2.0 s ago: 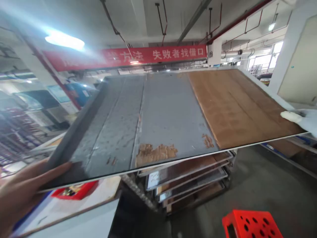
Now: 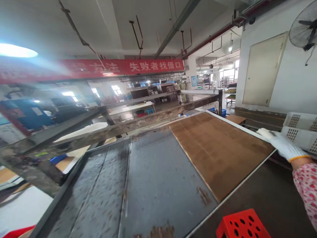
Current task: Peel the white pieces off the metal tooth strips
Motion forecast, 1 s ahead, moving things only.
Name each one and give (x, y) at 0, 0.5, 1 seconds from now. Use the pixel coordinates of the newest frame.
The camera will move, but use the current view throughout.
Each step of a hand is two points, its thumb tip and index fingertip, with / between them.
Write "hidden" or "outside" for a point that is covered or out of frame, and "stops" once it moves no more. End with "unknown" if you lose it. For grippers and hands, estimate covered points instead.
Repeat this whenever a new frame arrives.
large gray and brown tray: (158, 172) (156, 154) (154, 136)

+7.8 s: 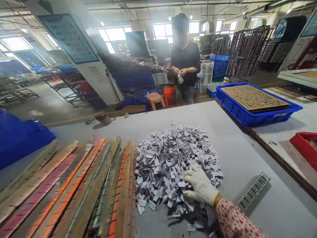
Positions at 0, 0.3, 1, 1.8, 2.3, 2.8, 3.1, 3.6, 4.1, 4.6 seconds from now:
silver slotted tooth strip: (243, 204) (249, 223) outside outside outside outside outside outside outside outside
right hand: (185, 196)/(187, 182) (192, 216)/(191, 201) outside outside outside outside outside outside outside outside

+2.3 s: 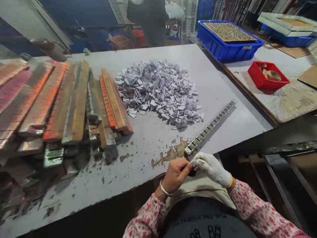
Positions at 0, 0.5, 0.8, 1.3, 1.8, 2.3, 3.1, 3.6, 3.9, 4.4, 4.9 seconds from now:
silver slotted tooth strip: (212, 127) (212, 127) (210, 127) (210, 127) (206, 125) (206, 125) (204, 129) (205, 128) (206, 128) (206, 128) (203, 133)
small white piece: (193, 163) (196, 170) (193, 147) (193, 148) hidden hidden hidden hidden hidden hidden hidden
small white piece: hidden hidden hidden hidden hidden hidden (190, 159) (192, 151) (192, 151) (190, 154) hidden
left hand: (192, 166)/(189, 174) (195, 170)/(195, 182) (192, 156)/(188, 148) (192, 157)/(190, 150) (194, 158)/(190, 152) (195, 155)/(189, 148) (189, 160)/(189, 169) (194, 161)/(187, 151) (193, 160)/(188, 152) (191, 160)/(188, 152) (178, 129)/(177, 129)
right hand: (195, 161)/(196, 167) (198, 166)/(201, 177) (195, 146)/(201, 151) (194, 146)/(201, 151) (195, 151)/(199, 152) (193, 149)/(197, 149) (189, 158)/(196, 166) (194, 150)/(201, 153) (193, 151)/(199, 153) (193, 153)/(196, 155) (191, 142)/(197, 147)

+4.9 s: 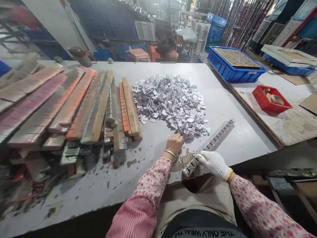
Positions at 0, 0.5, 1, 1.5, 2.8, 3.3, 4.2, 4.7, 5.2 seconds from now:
small white piece: hidden (195, 166) (196, 179) (195, 163) hidden hidden hidden hidden hidden
small white piece: hidden hidden hidden hidden hidden (184, 139) (194, 188) (199, 158) (196, 159)
left hand: (184, 140)/(183, 140) (195, 165)/(193, 175) (196, 180)/(195, 195) (193, 175)/(189, 165) unknown
right hand: (197, 154)/(202, 160) (197, 159)/(200, 170) (197, 174)/(201, 186) (194, 161)/(200, 165) unknown

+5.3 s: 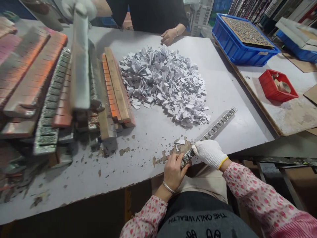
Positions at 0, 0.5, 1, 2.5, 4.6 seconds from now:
silver slotted tooth strip: (208, 136) (209, 135) (209, 136) (206, 135) (198, 161)
small white piece: (180, 141) (182, 141) (196, 148) (194, 145) hidden
left hand: (188, 164)/(184, 153) (181, 145)/(183, 140) (193, 146)/(190, 147) (189, 159)/(194, 149) (189, 204)/(180, 209)
right hand: (194, 147)/(199, 150) (191, 145)/(196, 150) (197, 150)/(196, 155) (197, 145)/(199, 148) (192, 192)/(190, 201)

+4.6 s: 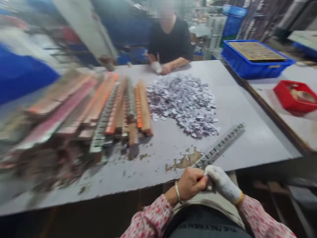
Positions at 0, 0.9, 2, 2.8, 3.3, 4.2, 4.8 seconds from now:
small white piece: hidden hidden (204, 152) (206, 178) (210, 157) hidden hidden
small white piece: hidden hidden (189, 141) (189, 141) (189, 141) (202, 154) (203, 161)
left hand: (209, 179)/(202, 186) (200, 175)/(207, 162) (204, 150)/(205, 153) (207, 179)/(199, 190) (203, 179)/(206, 164) (202, 153)/(198, 155) (203, 164)/(197, 164)
right hand: (211, 172)/(210, 182) (211, 157)/(218, 163) (206, 156)/(204, 154) (209, 171)/(210, 183) (211, 155)/(216, 161) (207, 152)/(209, 159) (209, 154)/(206, 165)

